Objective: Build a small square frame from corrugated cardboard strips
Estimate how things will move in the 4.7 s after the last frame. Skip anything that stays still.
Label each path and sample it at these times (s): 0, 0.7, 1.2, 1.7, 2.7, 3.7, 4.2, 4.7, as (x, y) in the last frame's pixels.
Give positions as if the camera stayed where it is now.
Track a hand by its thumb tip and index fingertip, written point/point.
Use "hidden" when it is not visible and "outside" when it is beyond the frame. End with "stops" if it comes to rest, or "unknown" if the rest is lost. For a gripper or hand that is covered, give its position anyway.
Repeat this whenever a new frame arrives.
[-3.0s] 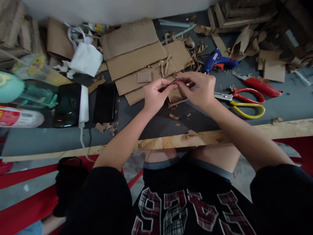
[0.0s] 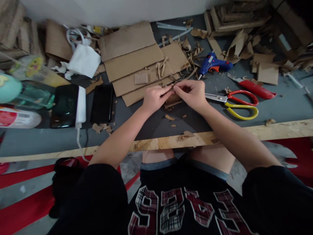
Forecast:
small corrugated cardboard strip: (173, 86) (172, 87) (172, 85) (171, 85) (172, 83) (171, 87) (169, 87) (165, 89)
left hand: (173, 92)/(173, 87) (173, 92)/(172, 86) (169, 83)/(168, 92) (169, 82)/(166, 95) (169, 90)/(170, 81) (168, 86)/(172, 85) (166, 80)/(170, 87) (161, 79)/(168, 86)
right hand: (174, 88)/(173, 90) (175, 86)/(173, 89) (174, 89)/(171, 82) (175, 88)/(172, 84) (174, 85)/(172, 83) (173, 88)/(174, 89) (173, 92)/(181, 96) (171, 91)/(169, 90)

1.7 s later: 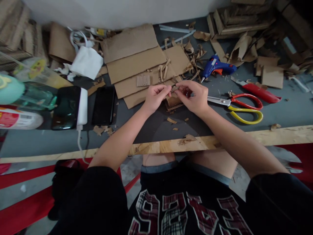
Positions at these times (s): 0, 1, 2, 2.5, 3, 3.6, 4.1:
small corrugated cardboard strip: (174, 88) (175, 86) (173, 90) (172, 90) (167, 92) (176, 85) (177, 88)
left hand: (171, 86)/(168, 97) (171, 93)/(173, 84) (171, 89)/(174, 88) (169, 83)/(172, 90) (164, 82)/(170, 88) (175, 90)/(176, 87) (176, 91)/(176, 89)
right hand: (178, 91)/(174, 87) (177, 88)/(174, 86) (175, 91)/(177, 92) (176, 95)/(184, 99) (173, 94)/(171, 93) (178, 88)/(177, 87) (179, 90)/(178, 91)

